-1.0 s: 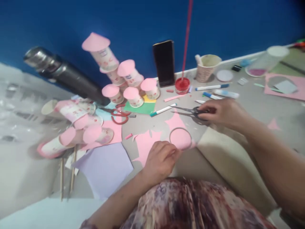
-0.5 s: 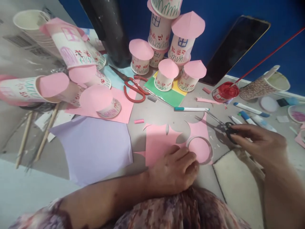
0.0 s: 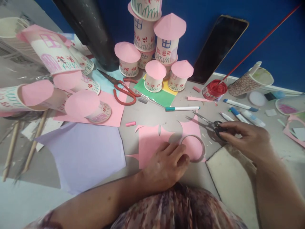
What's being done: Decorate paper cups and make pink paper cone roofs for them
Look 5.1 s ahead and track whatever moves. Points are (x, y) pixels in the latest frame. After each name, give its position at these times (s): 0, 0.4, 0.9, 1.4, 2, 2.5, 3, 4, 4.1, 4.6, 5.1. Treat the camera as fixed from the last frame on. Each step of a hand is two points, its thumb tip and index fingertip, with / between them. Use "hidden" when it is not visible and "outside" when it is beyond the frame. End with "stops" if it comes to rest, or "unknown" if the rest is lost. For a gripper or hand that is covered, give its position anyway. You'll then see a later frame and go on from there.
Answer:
white marker with pink end: (228, 118) (228, 118) (228, 118) (228, 118) (228, 118) (229, 114) (235, 118) (229, 114) (233, 114) (235, 133) (199, 134)
metal bangle ring: (192, 148) (192, 149) (191, 148) (195, 150) (208, 153) (198, 151) (192, 148) stops
left hand: (184, 159)/(184, 159) (182, 158)/(183, 160) (181, 158)/(183, 158) (184, 160)/(190, 158) (196, 159)/(208, 151) (194, 162)/(204, 143) (186, 157)/(198, 144) (186, 159)/(188, 157) (190, 160)/(188, 160) (190, 160)/(187, 159) (191, 161)/(185, 161)
right hand: (221, 131)/(219, 127) (221, 131)/(219, 127) (221, 130)/(221, 124) (220, 130)/(221, 129) (243, 119)/(237, 124) (241, 119)/(236, 121) (252, 119)/(244, 122) (238, 122)/(236, 122) (241, 123)/(237, 118) (245, 163)/(224, 127) (202, 142)/(197, 140)

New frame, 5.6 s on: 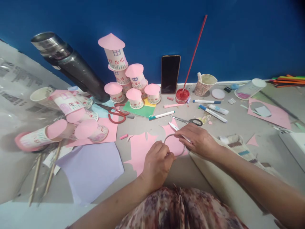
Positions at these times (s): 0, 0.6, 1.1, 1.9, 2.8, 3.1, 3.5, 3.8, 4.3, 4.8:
white marker with pink end: (178, 132) (170, 123) (167, 124) (204, 143) (199, 172) (200, 173) (192, 177) (198, 179) (213, 152) (173, 146)
left hand: (175, 154)/(172, 161) (172, 157)/(173, 162) (173, 155)/(172, 161) (176, 154)/(171, 160) (177, 156)/(171, 160) (170, 154)/(174, 156) (169, 155)/(173, 157) (170, 156)/(174, 156) (171, 161)/(175, 158) (166, 171)/(172, 156)
right hand: (179, 138)/(176, 137) (167, 121)/(171, 125) (164, 122)/(168, 128) (197, 142)/(196, 145) (191, 167)/(192, 169) (191, 167)/(190, 169) (183, 171)/(183, 173) (188, 172)/(186, 173) (204, 148)/(200, 148) (165, 145)/(172, 149)

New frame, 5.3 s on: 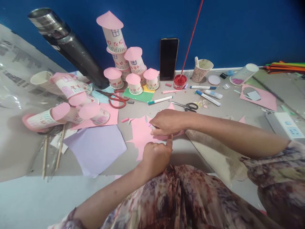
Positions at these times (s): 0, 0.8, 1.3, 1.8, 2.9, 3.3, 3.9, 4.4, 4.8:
black-handled scissors: (185, 106) (185, 106) (185, 106) (185, 106) (189, 105) (195, 93) (178, 96) (194, 89) (197, 88)
white marker with pink end: (153, 127) (162, 108) (205, 106) (208, 100) (206, 107) stops
metal bangle ring: (172, 127) (171, 126) (171, 126) (135, 111) (132, 109) stops
pink paper sheet with curved cutouts: (149, 134) (149, 134) (149, 134) (149, 134) (149, 110) (157, 120) (171, 126) (171, 103) (174, 103)
left hand: (166, 150)/(169, 137) (170, 151)/(169, 134) (167, 137)/(167, 139) (134, 119)/(134, 119) (140, 119)/(135, 118) (136, 127)/(124, 127) (151, 131)/(140, 125) (153, 123)/(149, 129) (172, 115)/(170, 121)
right hand: (152, 132)/(156, 130) (158, 105)/(165, 108) (201, 108)/(197, 105) (213, 109)/(207, 108) (194, 109)/(193, 111) (197, 100)/(191, 108) (176, 107)/(174, 109) (184, 97)/(188, 101) (188, 95)/(190, 103)

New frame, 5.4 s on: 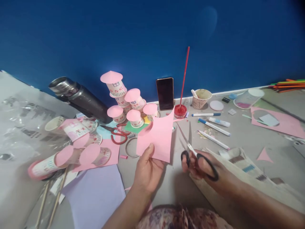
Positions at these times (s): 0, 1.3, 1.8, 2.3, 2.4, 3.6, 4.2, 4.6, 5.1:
black-handled scissors: (190, 148) (181, 161) stops
left hand: (152, 143)/(150, 133) (154, 144)/(152, 136) (155, 144)/(152, 136) (155, 143)/(152, 136) (156, 144)/(152, 136) (161, 146)/(155, 137) (158, 144)/(153, 136) (154, 144)/(150, 134) (158, 146)/(149, 134)
right hand: (196, 159)/(184, 168) (182, 175)/(186, 183) (183, 174)/(186, 183) (182, 176)/(185, 183) (182, 175)/(186, 183) (185, 175)/(188, 185) (183, 175)/(190, 186) stops

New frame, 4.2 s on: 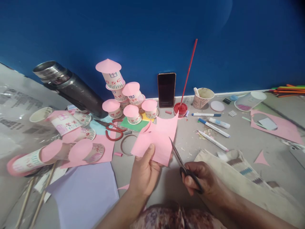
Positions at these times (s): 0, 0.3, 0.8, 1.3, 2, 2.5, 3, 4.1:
left hand: (156, 143)/(152, 134) (152, 142)/(148, 132) (156, 145)/(147, 131) (156, 145)/(148, 133) (156, 145)/(149, 132) (157, 145)/(154, 135) (155, 145)/(154, 138) (155, 147)/(154, 140)

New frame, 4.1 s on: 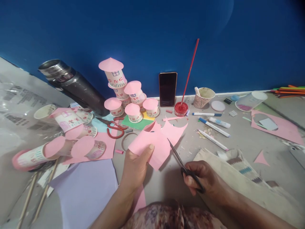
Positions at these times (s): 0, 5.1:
black-handled scissors: (181, 163) (234, 133)
pink paper sheet with curved cutouts: (155, 142) (187, 156)
left hand: (155, 144)/(155, 138) (184, 187)/(189, 178)
right hand: (182, 179)/(191, 187) (227, 138)/(213, 143)

